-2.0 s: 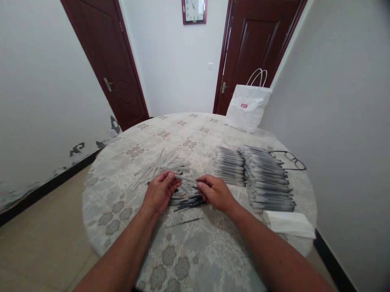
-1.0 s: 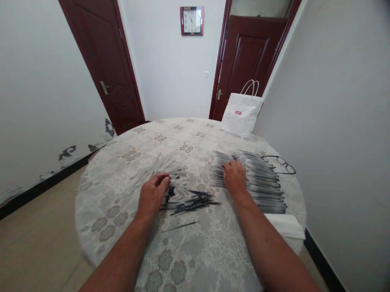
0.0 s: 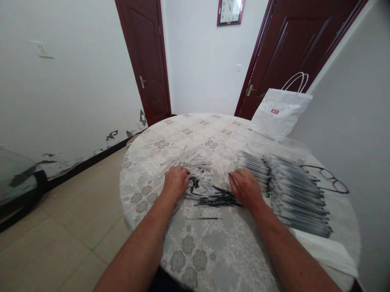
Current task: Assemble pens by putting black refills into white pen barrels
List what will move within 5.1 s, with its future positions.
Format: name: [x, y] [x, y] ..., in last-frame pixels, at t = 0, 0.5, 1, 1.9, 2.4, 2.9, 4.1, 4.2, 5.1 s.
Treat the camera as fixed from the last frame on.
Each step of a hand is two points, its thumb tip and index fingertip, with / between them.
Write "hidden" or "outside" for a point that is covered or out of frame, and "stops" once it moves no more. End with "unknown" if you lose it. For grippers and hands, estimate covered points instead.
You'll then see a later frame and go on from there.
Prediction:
white pen barrel: hidden hidden [187, 162] [195, 174] [194, 173] [198, 175] [192, 166] [189, 164] [176, 167]
black pen refill: [233, 179] [227, 182] [216, 186] [231, 171] [233, 171] [219, 180] hidden hidden hidden
left hand: [189, 176]/[189, 174] [188, 177]/[190, 173] [189, 164]/[188, 166] [203, 176]/[202, 174] [202, 175]/[201, 173] [205, 178]/[204, 175] [186, 164]/[190, 165] [182, 163]/[187, 164] [169, 161]/[174, 165]
right hand: [231, 177]/[229, 177] [225, 183]/[223, 181] [222, 187]/[221, 189] [235, 173]/[238, 171] [236, 173]/[239, 172] [222, 182]/[222, 178] [215, 192]/[213, 192] [216, 192]/[213, 192] [195, 192]/[194, 194]

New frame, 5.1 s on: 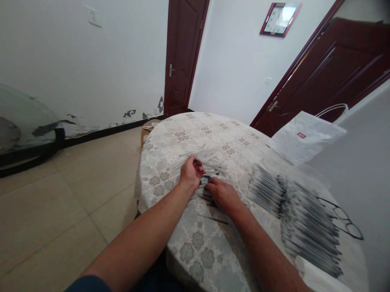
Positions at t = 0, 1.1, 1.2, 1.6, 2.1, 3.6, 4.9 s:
white pen barrel: [199, 161] [216, 166] [216, 166] [214, 166] [218, 169] stops
left hand: [194, 154]/[196, 160] [212, 159]/[211, 164] [212, 159]/[211, 164] [215, 161]/[213, 164] [216, 162]/[215, 166] stops
right hand: [210, 191]/[208, 193] [227, 175]/[226, 173] [227, 175]/[226, 173] [229, 176]/[227, 173] [233, 176]/[226, 177] [231, 178]/[227, 185] [228, 179]/[225, 182]

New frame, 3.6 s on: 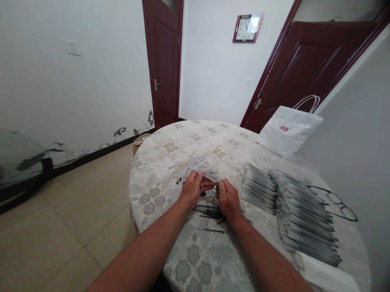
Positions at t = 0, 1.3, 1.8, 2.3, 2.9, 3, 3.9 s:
left hand: [203, 172]/[205, 175] [202, 173]/[203, 177] [205, 175]/[204, 175] [205, 176]/[204, 176] [202, 172]/[201, 172] [203, 173]/[202, 172] [202, 181]/[202, 180]
right hand: [220, 184]/[218, 191] [217, 185]/[216, 188] [220, 183]/[217, 186] [221, 181]/[218, 191] [223, 181]/[222, 189] [224, 181]/[222, 188] [218, 179]/[218, 180]

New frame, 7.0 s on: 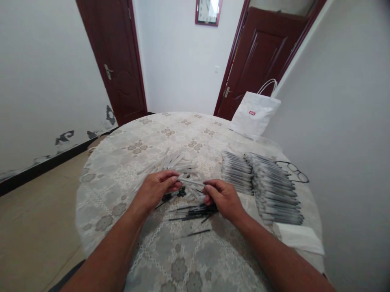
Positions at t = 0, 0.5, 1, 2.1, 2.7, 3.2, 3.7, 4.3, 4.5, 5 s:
white pen barrel: [191, 182] [193, 182] [231, 169] hidden hidden hidden hidden hidden hidden hidden
black pen refill: hidden hidden hidden [205, 194] [201, 193] [207, 185] [214, 180] [212, 182] [213, 183] [215, 170]
white pen barrel: hidden hidden hidden hidden hidden hidden hidden [137, 179] [132, 179] [151, 170]
left hand: [179, 178]/[179, 176] [183, 179]/[183, 177] [175, 178]/[175, 176] [172, 187]/[175, 183] [171, 187]/[173, 184] [168, 186]/[172, 180] [136, 184]/[137, 178] [134, 189]/[135, 188] [128, 183]/[131, 182] [148, 166]/[149, 167]
right hand: [207, 187]/[203, 186] [205, 187]/[204, 191] [235, 174]/[235, 173] [211, 193]/[211, 194] [205, 194]/[206, 195] [208, 189]/[209, 190] [213, 185]/[210, 178] [210, 188]/[209, 185] [210, 187]/[209, 185] [215, 170]/[216, 170]

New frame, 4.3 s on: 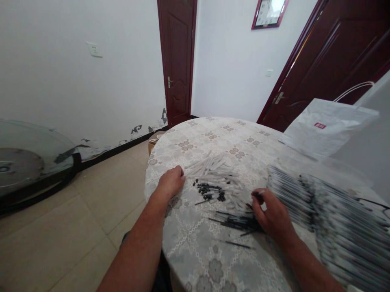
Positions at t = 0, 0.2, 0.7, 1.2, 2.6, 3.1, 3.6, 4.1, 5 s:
black pen refill: [258, 194] [259, 195] [266, 182] [254, 181] hidden hidden hidden hidden hidden
white pen barrel: [185, 170] [183, 170] [202, 166] [212, 170] [222, 179] [202, 157] [197, 160] [199, 162] [214, 174]
left hand: [183, 178]/[183, 177] [180, 172]/[181, 171] [200, 162]/[200, 163] [207, 169]/[207, 167] [216, 177]/[216, 175] [192, 158]/[193, 162] [188, 159]/[191, 160] [193, 160]/[193, 161] [207, 170]/[206, 169]
right hand: [255, 199]/[254, 196] [255, 199]/[254, 196] [266, 182]/[265, 183] [255, 180]/[255, 179] [244, 185]/[232, 172] [238, 205]/[238, 202] [224, 198]/[224, 198] [223, 198]/[223, 198] [235, 185]/[235, 183]

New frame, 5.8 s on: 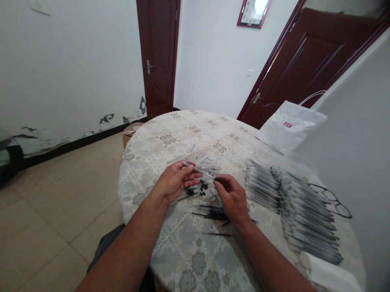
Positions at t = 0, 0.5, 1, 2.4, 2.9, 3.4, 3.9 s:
white pen barrel: [199, 170] [199, 170] [200, 172] [201, 174] [203, 175] [230, 172] [231, 180]
small black pen tip: [215, 178] [217, 180] [216, 181] [217, 183] [230, 179] [243, 176] [244, 185]
left hand: [195, 167]/[194, 166] [196, 169]/[196, 168] [196, 170]/[196, 169] [197, 170]/[196, 169] [201, 174]/[201, 173] [208, 204]/[215, 202] unknown
right hand: [216, 183]/[216, 180] [220, 182]/[218, 180] [219, 184]/[218, 183] [219, 185]/[216, 190] [218, 186]/[215, 184] [245, 177]/[242, 181] [246, 188]/[243, 188]

